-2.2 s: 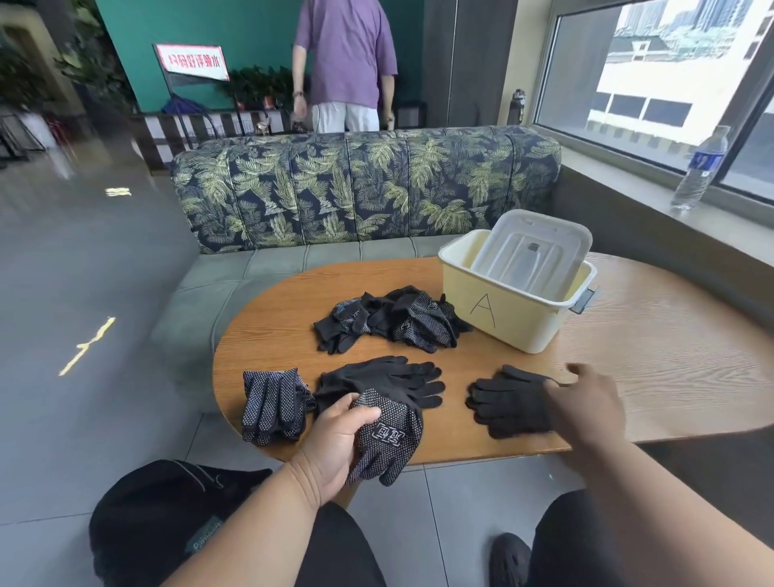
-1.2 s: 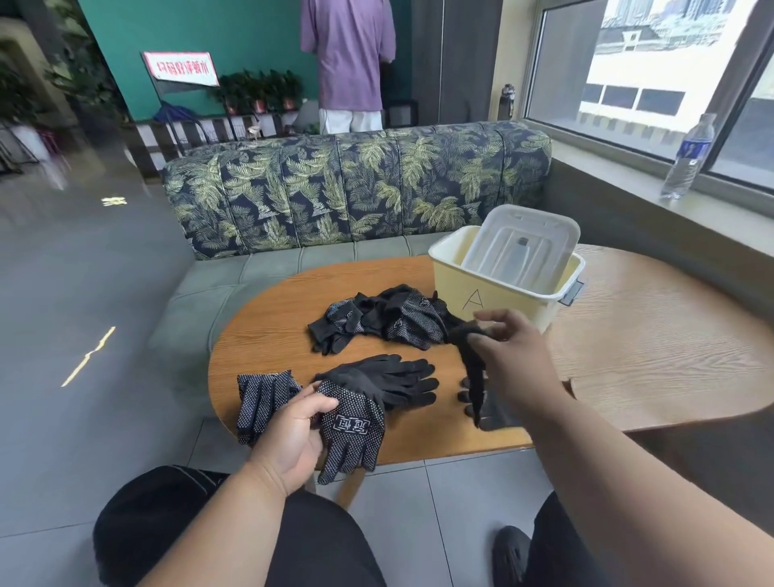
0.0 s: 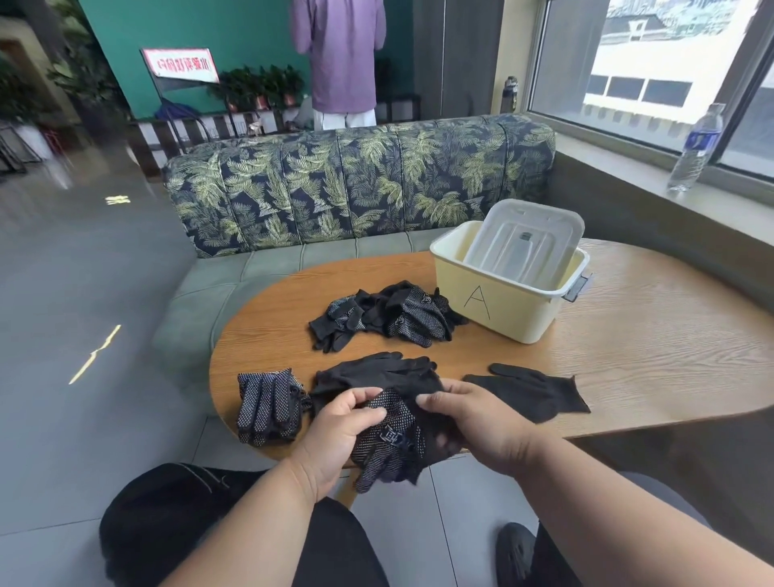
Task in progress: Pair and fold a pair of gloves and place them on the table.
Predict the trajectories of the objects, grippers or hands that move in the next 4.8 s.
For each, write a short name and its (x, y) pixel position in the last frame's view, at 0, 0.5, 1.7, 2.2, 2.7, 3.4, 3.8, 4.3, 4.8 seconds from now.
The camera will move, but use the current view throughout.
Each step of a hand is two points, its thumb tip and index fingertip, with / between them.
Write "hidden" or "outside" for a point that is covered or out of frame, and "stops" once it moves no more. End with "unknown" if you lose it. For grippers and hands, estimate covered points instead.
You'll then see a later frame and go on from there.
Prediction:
black glove with white grip dots: (386, 437) (416, 406) (427, 432) (423, 429) (416, 423) (418, 427) (399, 440) (390, 438) (366, 413)
black glove with white grip dots: (431, 424) (428, 430) (442, 406) (438, 407) (425, 386) (443, 413) hidden hidden hidden
left hand: (382, 415)/(385, 398) (361, 393)/(360, 383) (378, 423)/(377, 406) (377, 420)/(376, 401) (374, 386)/(383, 382) (383, 402)/(395, 407) (376, 398)/(393, 398) (368, 397)/(386, 397) (343, 367)/(346, 352)
right hand: (417, 401)/(410, 404) (431, 376)/(421, 383) (470, 411)/(487, 403) (458, 404)/(473, 400) (441, 383)/(418, 362) (423, 375)/(419, 357) (407, 412)/(420, 387) (413, 389)/(419, 393) (406, 365)/(404, 364)

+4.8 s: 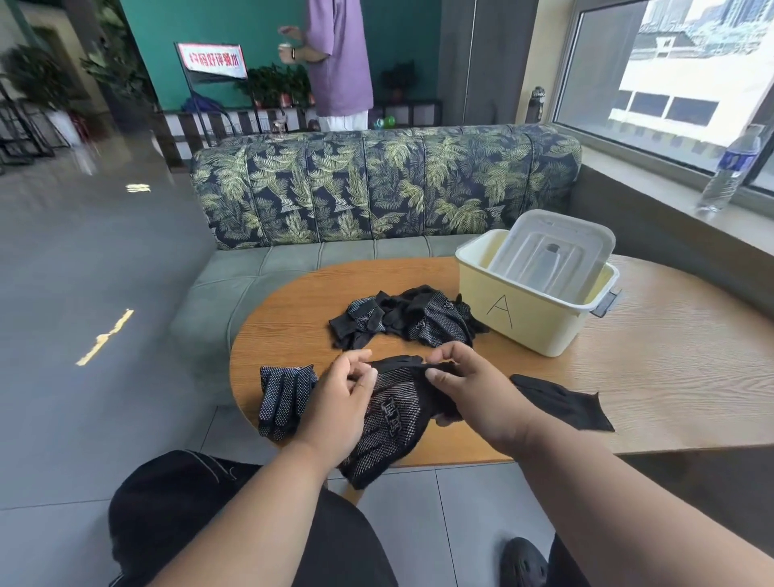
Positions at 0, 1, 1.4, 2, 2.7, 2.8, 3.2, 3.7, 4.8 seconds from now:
black glove with white grip dots: (391, 415) (436, 431) (436, 430) (434, 428) (435, 433) stops
left hand: (369, 367)/(372, 353) (423, 478)/(420, 448) (414, 492)/(417, 463) (389, 467)/(400, 458) (398, 406)/(396, 416) (406, 384)/(408, 391) (429, 388)/(414, 386) (439, 400)/(432, 405) (429, 462)/(420, 441)
right hand: (433, 370)/(432, 369) (479, 404)/(474, 395) (480, 403)/(474, 396) (480, 405)/(474, 399) (480, 406)/(472, 398) (480, 406)/(473, 396) (481, 406)/(469, 394) (476, 409)/(448, 404) (462, 415)/(464, 391)

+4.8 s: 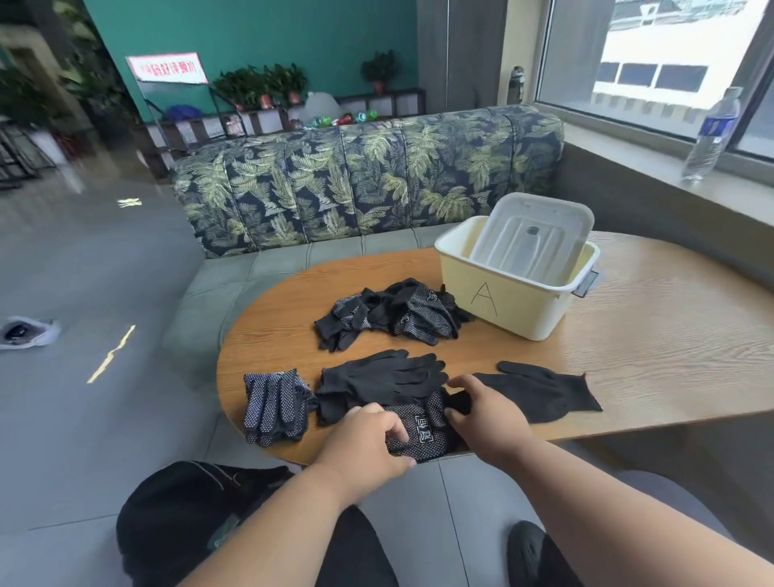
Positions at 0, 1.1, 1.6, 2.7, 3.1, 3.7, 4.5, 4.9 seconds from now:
black glove with white grip dots: (421, 430) (424, 428) (446, 425) (394, 453) (320, 406) (260, 400) (262, 401) (251, 405)
left hand: (415, 457)/(406, 437) (409, 422)/(401, 407) (448, 447)/(432, 420) (417, 470)/(397, 424) (341, 384)/(342, 382) (269, 375)/(264, 378) (256, 383)/(230, 375) (334, 379)/(335, 356)
right hand: (448, 407)/(449, 382) (421, 428)/(440, 380) (462, 418)/(449, 388) (416, 438)/(404, 418) (387, 391)/(385, 396) (414, 406)/(412, 403) stops

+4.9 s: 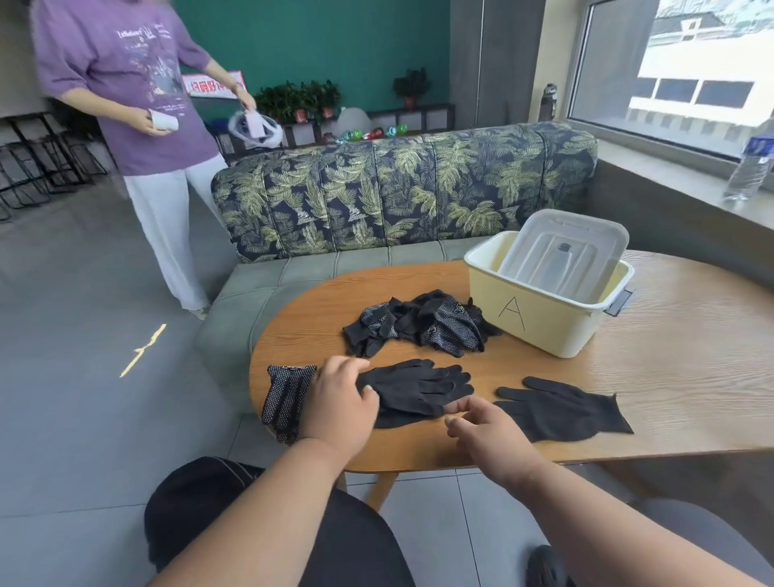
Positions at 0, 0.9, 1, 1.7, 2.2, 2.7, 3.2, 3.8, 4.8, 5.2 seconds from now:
black glove with white grip dots: (406, 390) (429, 397) (433, 400) (442, 439) (403, 414) (393, 410) (332, 376) (398, 381) (428, 414) (451, 434)
black glove with white grip dots: (562, 409) (562, 409) (562, 409) (562, 409) (548, 412) (541, 406) (423, 426) (436, 448) (492, 427) (481, 426)
left hand: (365, 384)/(367, 362) (385, 386)/(393, 362) (394, 371)/(397, 354) (421, 399)/(415, 380) (380, 371)/(379, 365) (363, 365)/(366, 361) (312, 323)/(310, 317) (346, 325)/(344, 330) (477, 429)/(481, 404) (414, 437)/(412, 416)
right hand: (447, 416)/(444, 415) (460, 415)/(460, 404) (455, 411)/(457, 400) (445, 414)/(440, 420) (586, 403)/(608, 394) (570, 401)/(577, 401) (479, 412)/(473, 382) (485, 423)/(464, 417) (499, 398)/(484, 422) (492, 417)/(498, 428)

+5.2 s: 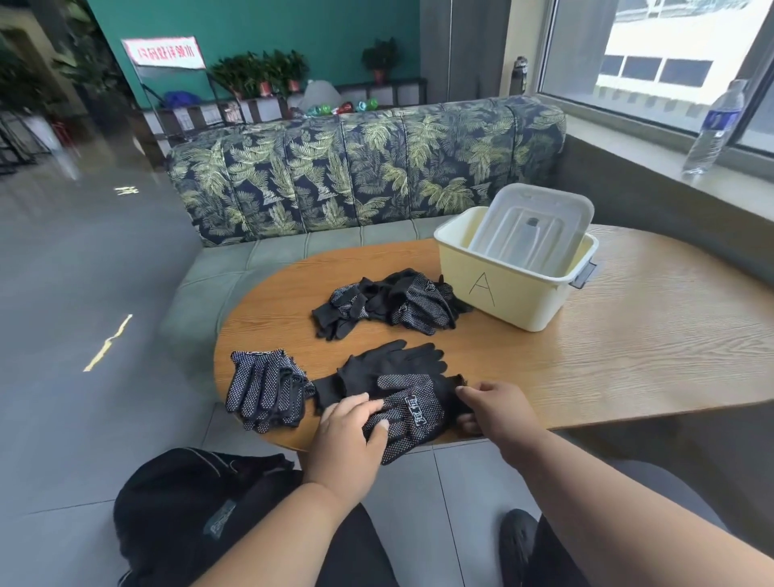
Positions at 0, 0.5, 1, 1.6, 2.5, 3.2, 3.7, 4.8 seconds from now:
black glove with white grip dots: (412, 413) (421, 413) (421, 413) (420, 413) (420, 414) (430, 414) (430, 414) (438, 413)
left hand: (382, 417)/(381, 396) (388, 393)/(378, 399) (379, 406)/(373, 410) (381, 409)/(369, 412) (354, 421)/(371, 408) (405, 383)/(399, 376) (414, 375)/(406, 394) (418, 368)/(416, 390)
right hand: (461, 392)/(466, 403) (465, 385)/(471, 394) (465, 388)/(473, 389) (468, 398)/(475, 389) (470, 395)/(473, 389) (477, 400)/(470, 371) (467, 407)/(446, 388) (491, 385)/(483, 384)

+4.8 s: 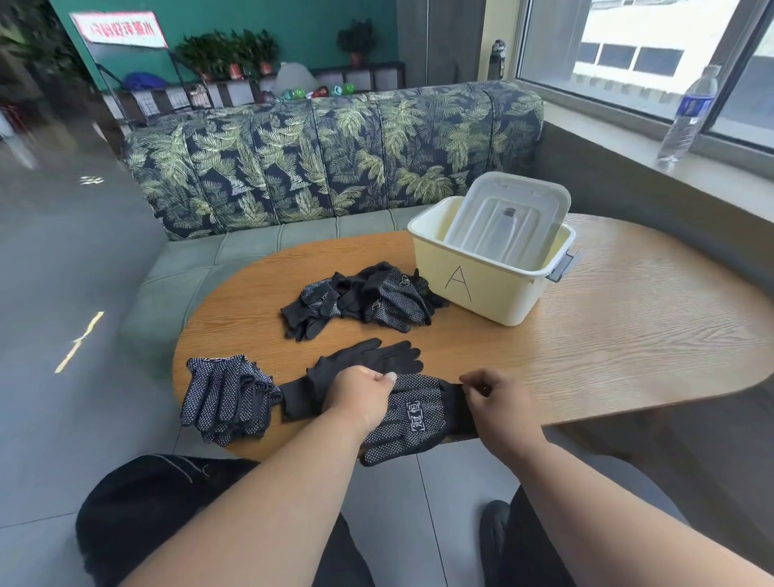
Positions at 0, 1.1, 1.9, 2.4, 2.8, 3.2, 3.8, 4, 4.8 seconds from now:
left hand: (391, 370)/(389, 393) (405, 382)/(401, 370) (407, 470)/(407, 427) (388, 427)/(397, 421) (394, 430)/(394, 424) (395, 438)/(387, 432) (403, 420)/(388, 397) (404, 423)/(403, 424) (428, 447)/(422, 437)
right hand: (467, 385)/(458, 384) (434, 402)/(423, 387) (427, 403)/(433, 379) (412, 435)/(421, 409) (408, 437)/(422, 405) (407, 441)/(423, 406) (429, 405)/(422, 401) (432, 409)/(437, 380) (441, 387)/(428, 386)

